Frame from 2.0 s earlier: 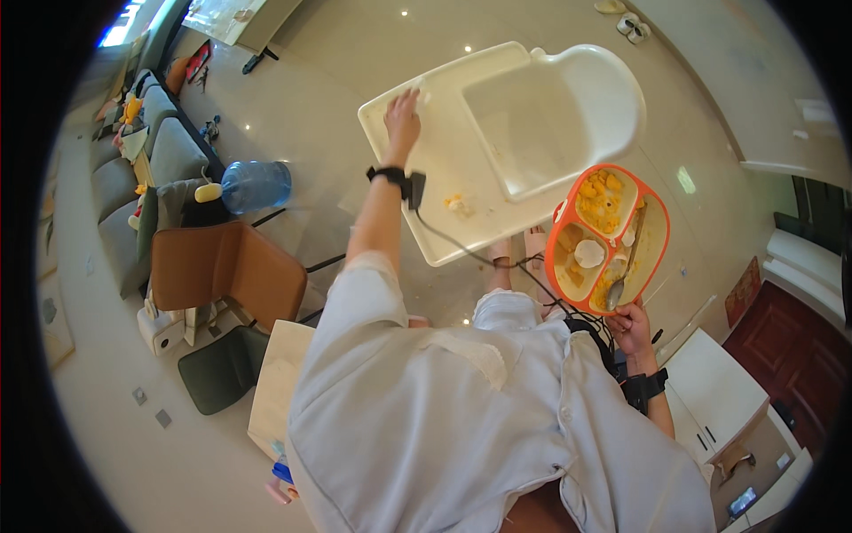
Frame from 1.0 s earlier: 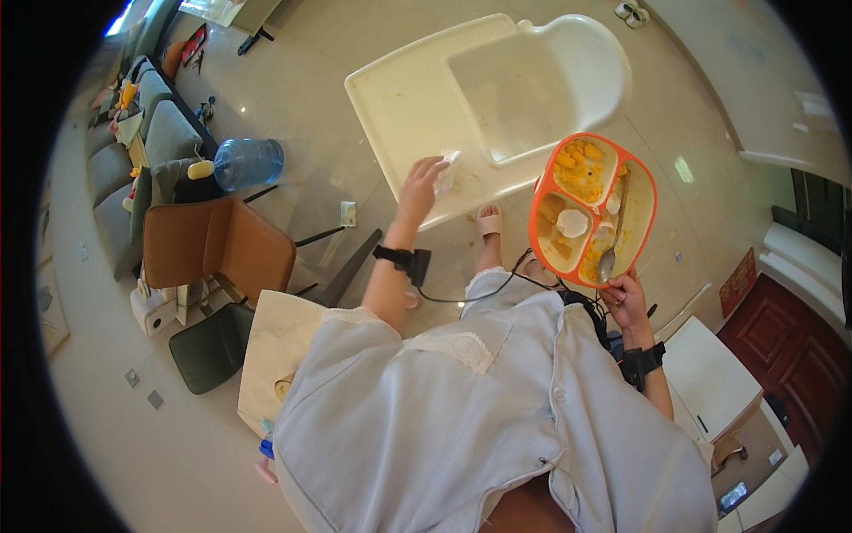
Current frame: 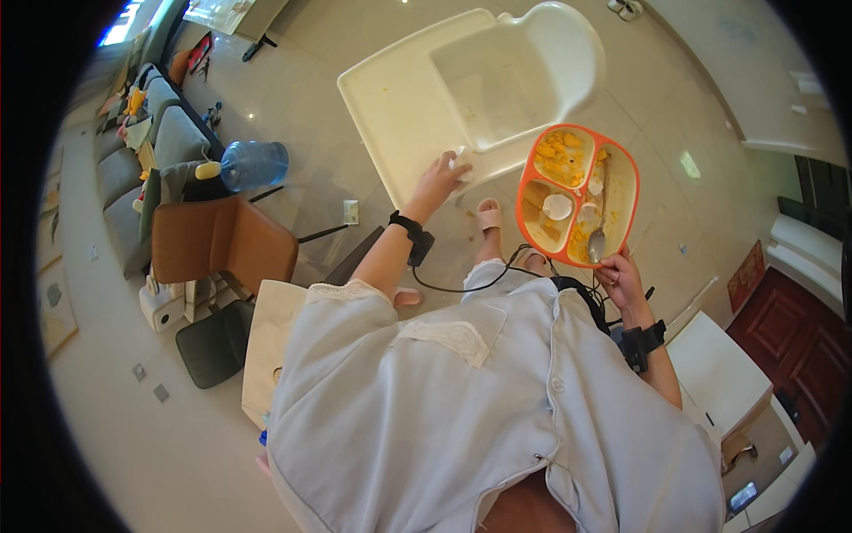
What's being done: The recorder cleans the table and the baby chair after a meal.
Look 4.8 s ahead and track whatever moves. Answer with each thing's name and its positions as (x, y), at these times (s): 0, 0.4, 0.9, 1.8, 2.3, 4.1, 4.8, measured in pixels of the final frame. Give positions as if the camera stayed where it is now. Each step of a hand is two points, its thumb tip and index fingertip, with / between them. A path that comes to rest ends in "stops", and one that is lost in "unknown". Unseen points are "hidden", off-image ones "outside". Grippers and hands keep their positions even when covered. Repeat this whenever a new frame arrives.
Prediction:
orange divided plate: (578, 196) (567, 196) (552, 193) (548, 187) (533, 242) (532, 291) (573, 268)
crumpled white tissue: (462, 163) (445, 165) (573, 192) (558, 278) stops
stacked bowls with blue-handled steel bowl: hidden hidden hidden (388, 463) (388, 463) (273, 368) (249, 240)
dark brown chopsticks: hidden hidden hidden (380, 459) (380, 459) (279, 353) (264, 226)
light bamboo chopsticks: hidden hidden hidden (636, 209) hidden (593, 380) (596, 370)
left hand: (460, 182)/(470, 168) (454, 170)/(452, 155) (570, 220)/(586, 196) (411, 366)/(405, 357) (401, 419)/(400, 409) (318, 346)/(310, 324) (300, 237)/(313, 220)
right hand: (605, 260)/(607, 234) (600, 255)/(601, 227) (595, 254)/(590, 221) (600, 236)/(602, 222) (603, 260)/(604, 250) (556, 367)/(560, 363) (553, 345)/(562, 346)

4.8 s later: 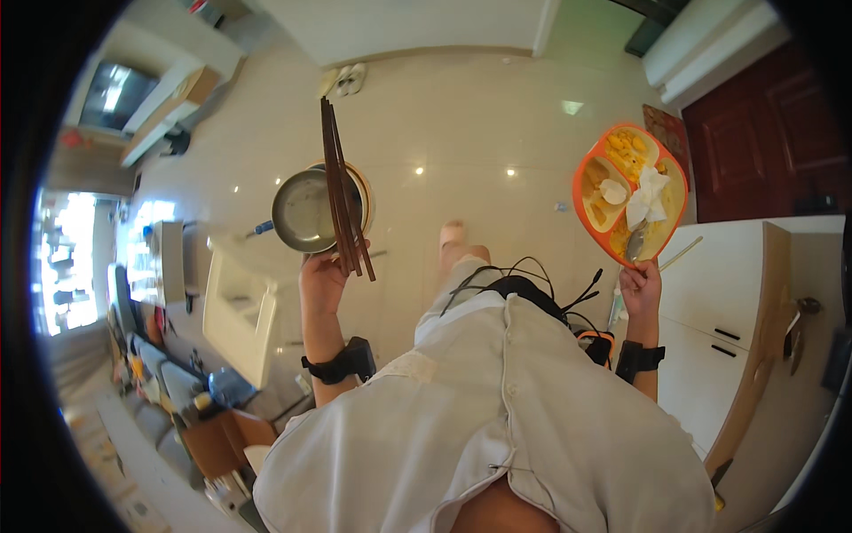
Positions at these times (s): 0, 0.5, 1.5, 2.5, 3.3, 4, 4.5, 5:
orange divided plate: (630, 195) (635, 202) (601, 188) (616, 50) (708, 94) (738, 130) (767, 156) (767, 160)
stacked bowls with blue-handled steel bowl: (319, 209) (401, 121) (487, 104) outside (662, 13) (717, 53) (737, 76) (746, 105)
dark brown chopsticks: (342, 189) (429, 108) (524, 102) outside (678, 19) (726, 59) (744, 82) (753, 109)
light bamboo chopsticks: (680, 253) (672, 258) (660, 239) (652, 86) (722, 123) (746, 147) (772, 164) (773, 159)
left hand: (330, 251)/(340, 229) (385, 171)/(385, 153) (461, 148)/(462, 122) (491, 7)/(490, 3) (640, 11)/(640, 12) (706, 48)/(707, 51) (729, 70)/(728, 75) (741, 97)/(741, 103)
right hand: (638, 261)/(645, 257) (633, 261)/(642, 253) (617, 255)/(624, 233) (626, 82)/(628, 76) (704, 109)/(709, 110) (733, 133)/(735, 137) (763, 156)/(763, 157) (764, 150)/(765, 152)

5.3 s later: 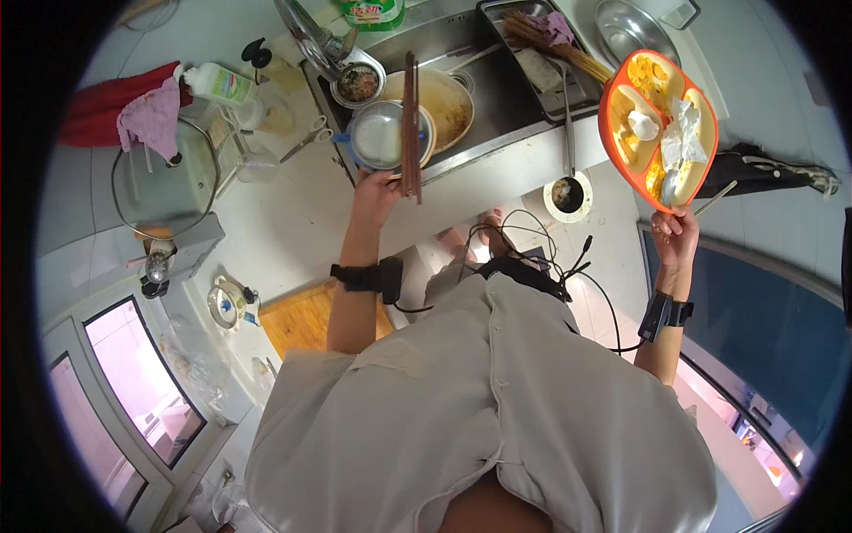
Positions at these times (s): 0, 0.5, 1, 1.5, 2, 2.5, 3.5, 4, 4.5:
orange divided plate: (658, 131) (650, 129) (656, 132) (659, 139) (639, 122) (491, 93) (416, 129) (429, 130) (453, 120)
metal spoon: (670, 183) (670, 183) (670, 183) (670, 183) (670, 183) (670, 183) (670, 183) (530, 123) (379, 96)
stacked bowls with blue-handled steel bowl: (389, 136) (439, 99) (479, 90) (487, 89) (487, 113) (491, 109) (504, 99) stops
dark brown chopsticks: (411, 127) (458, 95) (496, 90) (509, 97) hidden hidden hidden hidden hidden
light bamboo chopsticks: (715, 199) (712, 191) (710, 193) (710, 199) (705, 168) (570, 98) (509, 99) (485, 101) (518, 99)
left hand: (389, 172)/(389, 151) (437, 125)/(435, 117) (481, 110)/(480, 101) (493, 107)/(489, 101) (497, 144)/(500, 138) (431, 106)/(437, 98) (404, 142)/(398, 128) (452, 124)/(456, 120) (382, 99)/(383, 84)
right hand: (675, 207)/(681, 202) (671, 205)/(673, 191) (672, 207)/(671, 188) (674, 209)/(674, 191) (667, 190)/(664, 168) (545, 134)/(539, 115) (457, 130)/(462, 128) (474, 135)/(480, 132) (500, 136)/(498, 127)

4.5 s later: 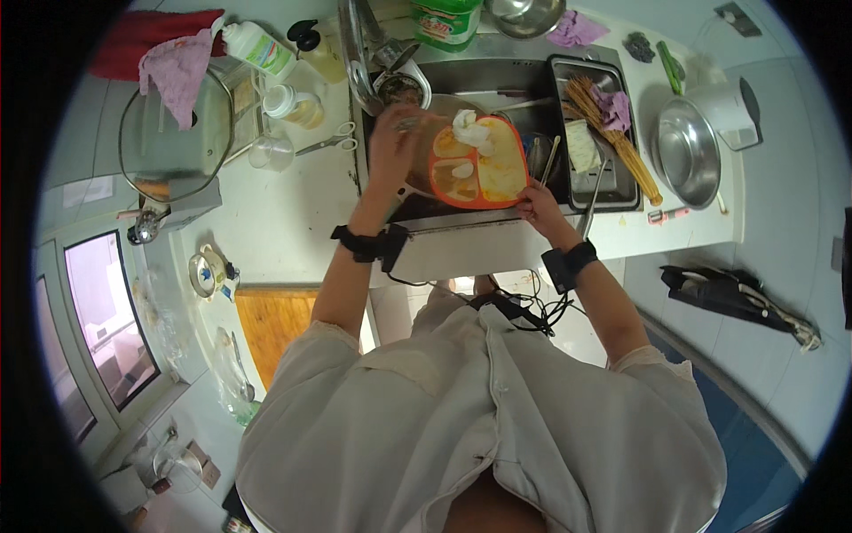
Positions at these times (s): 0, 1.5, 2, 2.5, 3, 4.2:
orange divided plate: (479, 163) (613, 365) (600, 358) (584, 349) (558, 296) (553, 295)
light bamboo chopsticks: (550, 161) (633, 400) (615, 380) (604, 370) (584, 306) (577, 305)
left hand: (418, 128)/(423, 113) (511, 309)/(520, 302) (529, 260)/(529, 243) (535, 259)/(525, 241) (534, 309)/(542, 286) (541, 300)/(546, 286)
right hand: (520, 192)/(521, 183) (609, 401)/(612, 394) (594, 390)/(597, 383) (585, 380)/(587, 372) (566, 318)/(566, 320) (560, 311)/(559, 311)

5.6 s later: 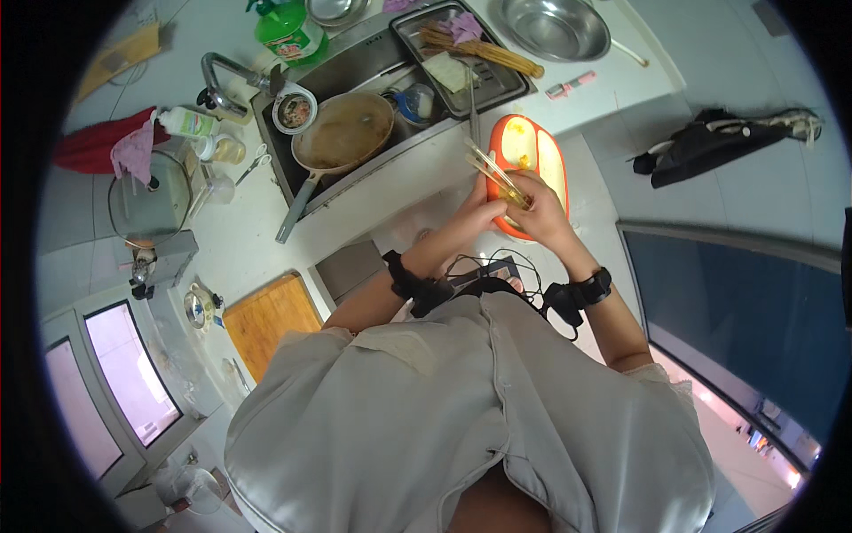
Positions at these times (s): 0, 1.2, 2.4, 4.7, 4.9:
orange divided plate: (528, 171) (517, 209) (349, 140) (338, 138) (338, 138)
light bamboo chopsticks: (497, 176) (549, 208) (374, 115) (301, 167) (312, 167)
pale yellow dish sponge: (446, 71) (446, 71) (446, 71) (463, 78) (454, 73)
left hand: (504, 205)/(494, 163) (518, 217)/(504, 197) (339, 144)/(343, 135) (274, 129)/(281, 131) (290, 131)/(298, 134)
right hand: (508, 203)/(506, 180) (557, 224)/(555, 211) (394, 119)/(397, 133) (460, 84)/(457, 72) (450, 69)/(452, 64)

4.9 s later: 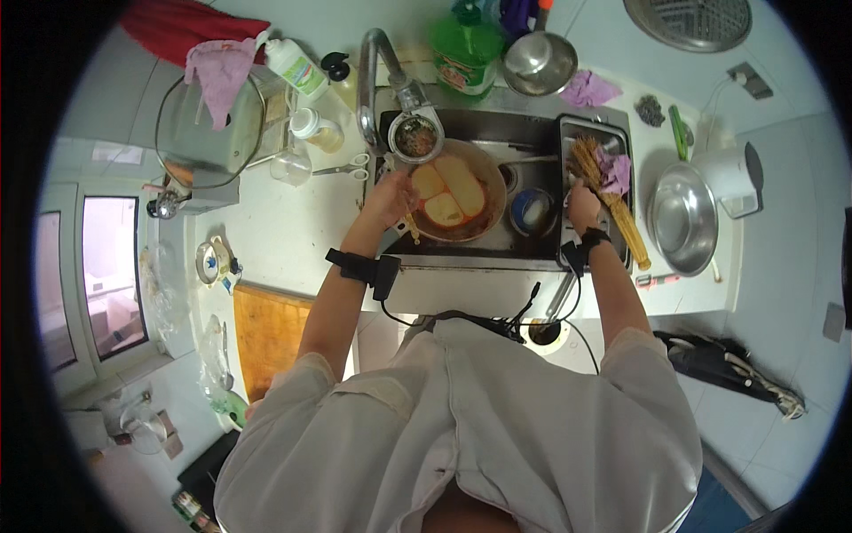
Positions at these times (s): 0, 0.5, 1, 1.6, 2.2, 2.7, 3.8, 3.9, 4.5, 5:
light bamboo chopsticks: (410, 223) (426, 232) hidden hidden hidden hidden hidden hidden hidden hidden
pale yellow dish sponge: (578, 203) (469, 68) (439, 32) (589, 204) (581, 201) (571, 198) stops
purple dishcloth: (614, 172) (614, 172) (614, 172) (614, 172) (512, 130) (406, 179) (396, 182) (399, 178) (392, 190) (399, 211)
left hand: (407, 169)/(413, 176) (438, 211)/(417, 185) (413, 208)/(406, 193) (384, 204)/(389, 188) (433, 197)/(433, 175) (401, 159)/(399, 156) (377, 160)/(379, 165) (376, 157)/(378, 160) (420, 183)/(420, 177) (405, 180)/(426, 181)
right hand: (575, 193)/(579, 188) (489, 53)/(485, 49) (471, 4)/(455, 12) (594, 181)/(604, 180) (531, 140)/(533, 121) (407, 157)/(410, 149) (417, 186)/(415, 174) (421, 187)/(420, 178) (417, 159)/(409, 163) (397, 209)/(402, 203)

